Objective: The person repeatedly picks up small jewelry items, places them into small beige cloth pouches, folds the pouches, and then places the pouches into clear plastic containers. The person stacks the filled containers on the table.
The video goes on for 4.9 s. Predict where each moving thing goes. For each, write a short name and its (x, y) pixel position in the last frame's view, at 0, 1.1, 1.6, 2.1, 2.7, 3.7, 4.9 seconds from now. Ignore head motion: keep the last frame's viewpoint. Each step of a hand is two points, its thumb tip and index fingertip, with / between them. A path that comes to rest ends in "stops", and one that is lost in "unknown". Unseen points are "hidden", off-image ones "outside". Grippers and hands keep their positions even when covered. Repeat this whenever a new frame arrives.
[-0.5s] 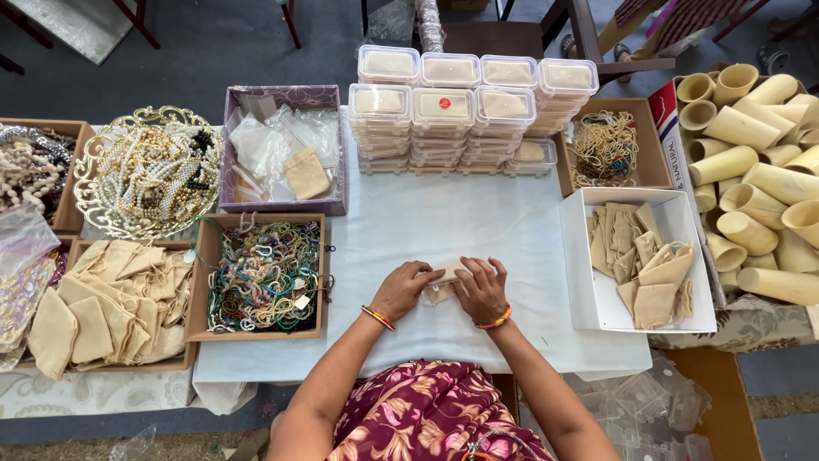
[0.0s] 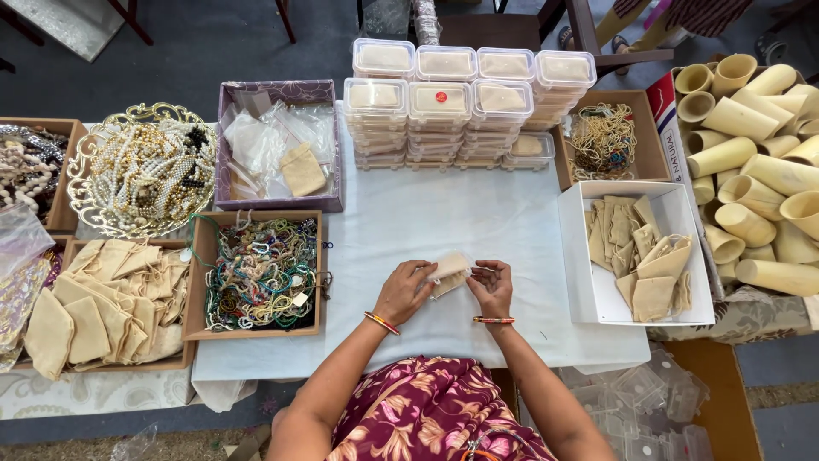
left hand: (432, 287)/(435, 267) (422, 284)/(433, 275) (425, 284)/(432, 275) (425, 288)/(427, 278) (433, 288)/(434, 275) (420, 279)/(433, 251) (426, 269)/(431, 257)
right hand: (467, 279)/(484, 262) (459, 289)/(460, 274) (457, 287)/(456, 281) (448, 291)/(450, 281) (453, 277)/(445, 263) (447, 292)/(447, 262) (446, 292)/(451, 268)

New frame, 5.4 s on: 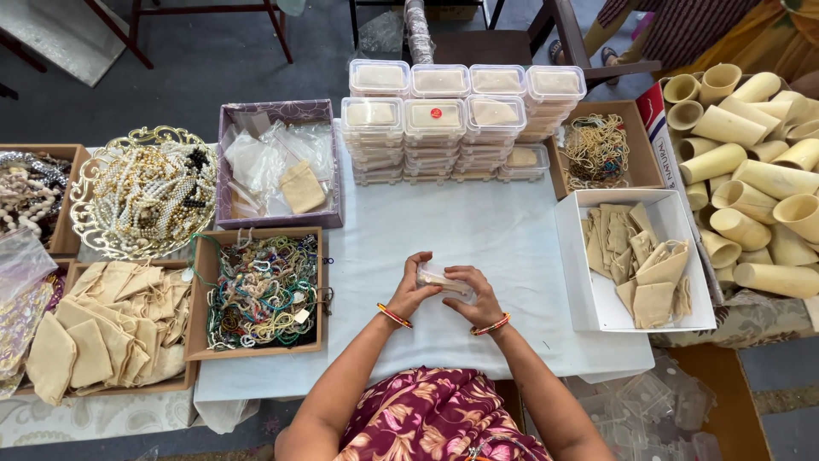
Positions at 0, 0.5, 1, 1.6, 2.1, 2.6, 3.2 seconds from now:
clear plastic container with lid: (444, 283) (447, 276) (444, 283) (448, 279) (448, 281) (446, 277) (480, 245)
left hand: (440, 289)/(430, 253) (435, 274)/(440, 259) (423, 273)/(432, 266) (440, 283)/(431, 268) (440, 284)/(432, 270) (438, 275)/(434, 260) (450, 291)/(434, 246)
right hand: (444, 303)/(447, 276) (452, 291)/(452, 269) (445, 291)/(447, 274) (451, 285)/(454, 273) (449, 296)/(449, 275) (455, 280)/(456, 263) (489, 245)/(483, 233)

